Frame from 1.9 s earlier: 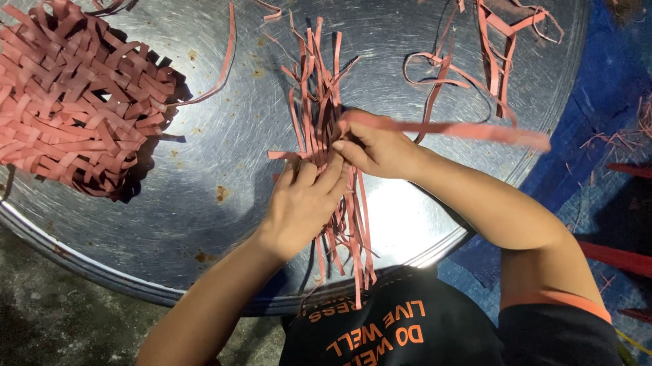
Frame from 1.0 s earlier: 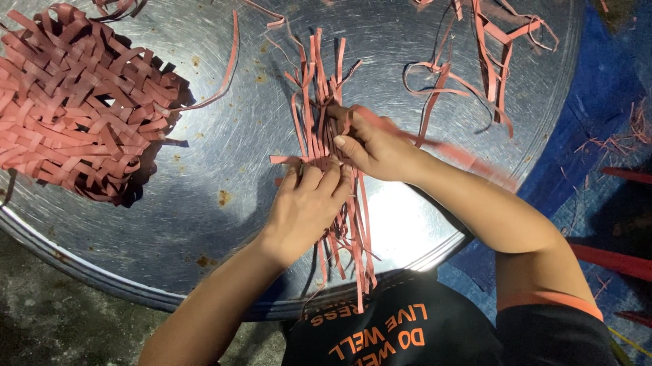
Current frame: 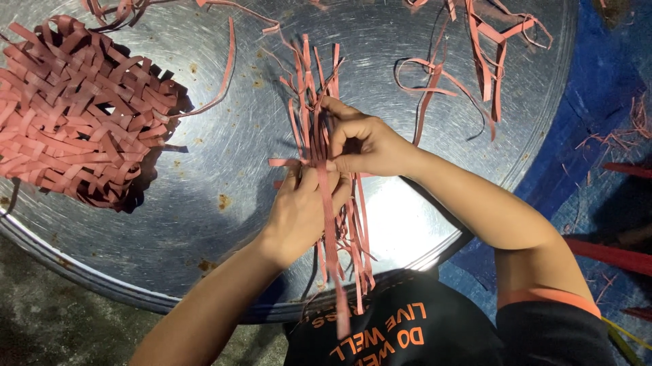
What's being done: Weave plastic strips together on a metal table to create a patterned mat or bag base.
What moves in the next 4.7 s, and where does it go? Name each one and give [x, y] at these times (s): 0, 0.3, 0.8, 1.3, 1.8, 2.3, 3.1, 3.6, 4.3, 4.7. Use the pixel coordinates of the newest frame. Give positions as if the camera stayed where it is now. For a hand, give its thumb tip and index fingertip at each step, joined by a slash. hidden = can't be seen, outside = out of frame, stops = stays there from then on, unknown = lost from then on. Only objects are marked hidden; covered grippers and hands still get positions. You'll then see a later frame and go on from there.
long wide pink plastic strip: [325, 188] [331, 181] [338, 152] [295, 144] [321, 143] [371, 164] [358, 176] [374, 155] [348, 161] [309, 143]
left hand: [329, 187]/[339, 179] [327, 194]/[324, 192] [331, 190]/[341, 176] [331, 189]/[341, 172] [329, 188]/[341, 174] [328, 188]/[338, 178] [332, 186]/[342, 178] [332, 185]/[343, 173] stops
right hand: [328, 168]/[333, 157] [330, 164]/[340, 152] [329, 158]/[338, 145] [331, 146]/[328, 128] [329, 150]/[329, 148] [326, 154]/[339, 152] [325, 156]/[337, 159] [330, 155]/[342, 151] [330, 147]/[328, 150] [338, 144]/[332, 138]

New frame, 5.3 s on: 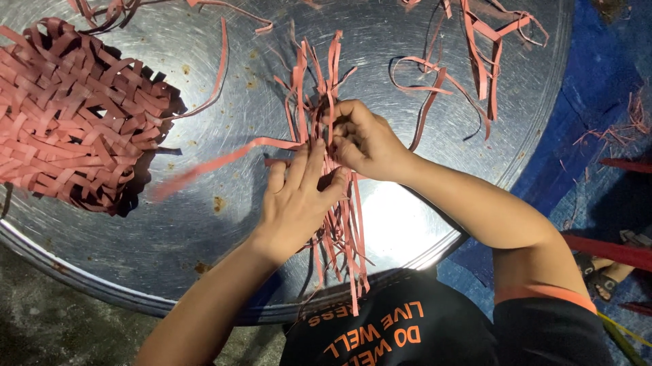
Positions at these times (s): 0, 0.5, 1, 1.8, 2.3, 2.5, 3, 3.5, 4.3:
long wide pink plastic strip: [275, 143] [266, 154] [287, 153] [285, 151] [302, 147] [305, 149] [366, 102] [366, 99] [366, 109]
left hand: [330, 179]/[340, 172] [334, 186]/[337, 178] [345, 189]/[331, 172] [344, 189]/[334, 182] [343, 190]/[333, 183] [345, 187]/[333, 178] [344, 192]/[341, 173] [342, 194]/[337, 176] [338, 194]/[336, 177]
right hand: [334, 138]/[326, 116] [340, 146]/[345, 142] [319, 153]/[320, 149] [317, 150]/[330, 148] [312, 152]/[316, 148] [308, 160]/[308, 151] [324, 140]/[325, 135] [323, 135]/[324, 130] [323, 138]/[336, 134]

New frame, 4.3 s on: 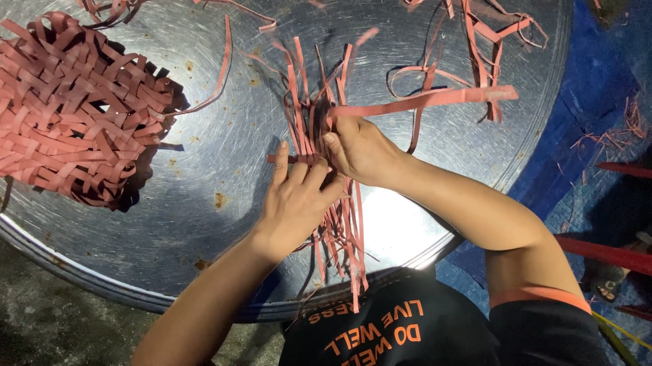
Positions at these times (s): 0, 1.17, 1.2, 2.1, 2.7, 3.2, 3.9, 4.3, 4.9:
long wide pink plastic strip: [369, 110] [365, 106] [365, 106] [341, 127] [345, 157] [304, 129] [277, 137] [270, 143] [273, 151]
right hand: [326, 138]/[339, 134] [323, 137]/[330, 132] [323, 137]/[330, 133] [335, 136]/[343, 143] [323, 142]/[314, 139] [322, 133]/[314, 132] [318, 146]/[316, 143] [322, 141]/[320, 130] [355, 157]/[361, 151]

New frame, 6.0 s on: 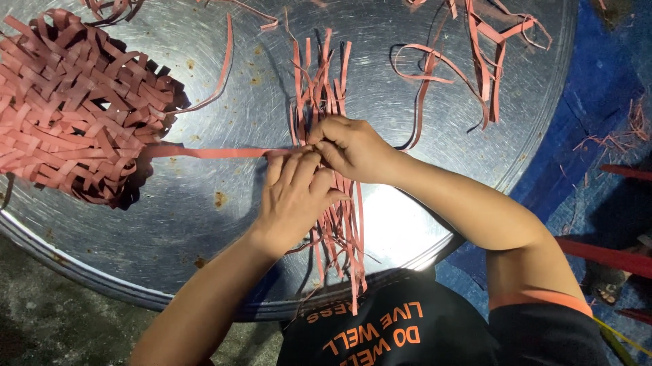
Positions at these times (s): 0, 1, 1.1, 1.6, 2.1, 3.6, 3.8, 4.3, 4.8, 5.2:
long wide pink plastic strip: [267, 153] [284, 153] [288, 155] [329, 139] [342, 103] [360, 110] [343, 97] [364, 127] [363, 121] [363, 132]
right hand: [316, 142]/[310, 143] [302, 154]/[310, 148] [303, 158]/[311, 150] [311, 154]/[311, 146] [308, 155]/[312, 148] [318, 149]/[320, 136] [317, 152]/[323, 144] [314, 148]/[328, 148] [315, 142]/[324, 133] [314, 144]/[329, 146]

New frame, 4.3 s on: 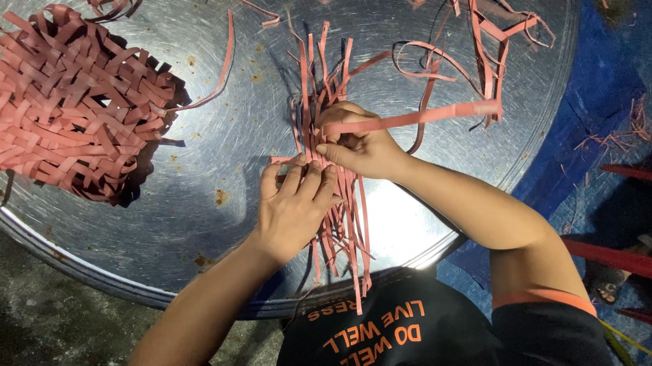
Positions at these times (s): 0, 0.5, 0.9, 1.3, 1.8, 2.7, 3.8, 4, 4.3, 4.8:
long wide pink plastic strip: [367, 125] [365, 119] [365, 130] [353, 169] [366, 152] [350, 163] [278, 143] [280, 143] [271, 144] [269, 145]
right hand: [316, 147]/[330, 146] [317, 140]/[326, 131] [316, 142]/[331, 144] [316, 151]/[328, 150] [318, 148]/[322, 142] [315, 150]/[315, 153] [315, 142]/[318, 150] [324, 152]/[322, 154] [327, 145]/[313, 129] [343, 159]/[346, 145]

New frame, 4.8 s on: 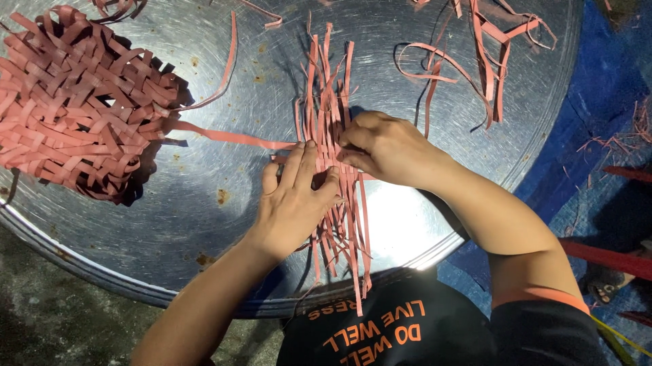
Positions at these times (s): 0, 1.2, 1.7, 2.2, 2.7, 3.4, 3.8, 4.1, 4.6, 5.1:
long wide pink plastic strip: [270, 144] [267, 154] [276, 153] [276, 151] [288, 149] [343, 97] [363, 126] [361, 142] [353, 137] [350, 137]
left hand: [341, 199]/[333, 175] [342, 195]/[332, 175] [343, 194]/[328, 176] [342, 192]/[323, 176] [342, 194]/[323, 178] [344, 193]/[320, 176] [342, 195]/[318, 179] [343, 197]/[320, 184] [341, 195]/[319, 180] [343, 194]/[320, 177]
right hand: [343, 158]/[346, 144] [312, 142]/[305, 144] [300, 152]/[297, 142] [297, 154]/[304, 152] [300, 153]/[304, 148] [317, 147]/[315, 142] [316, 141]/[317, 135] [313, 136]/[319, 135] [305, 139]/[306, 134] [306, 135]/[305, 129]

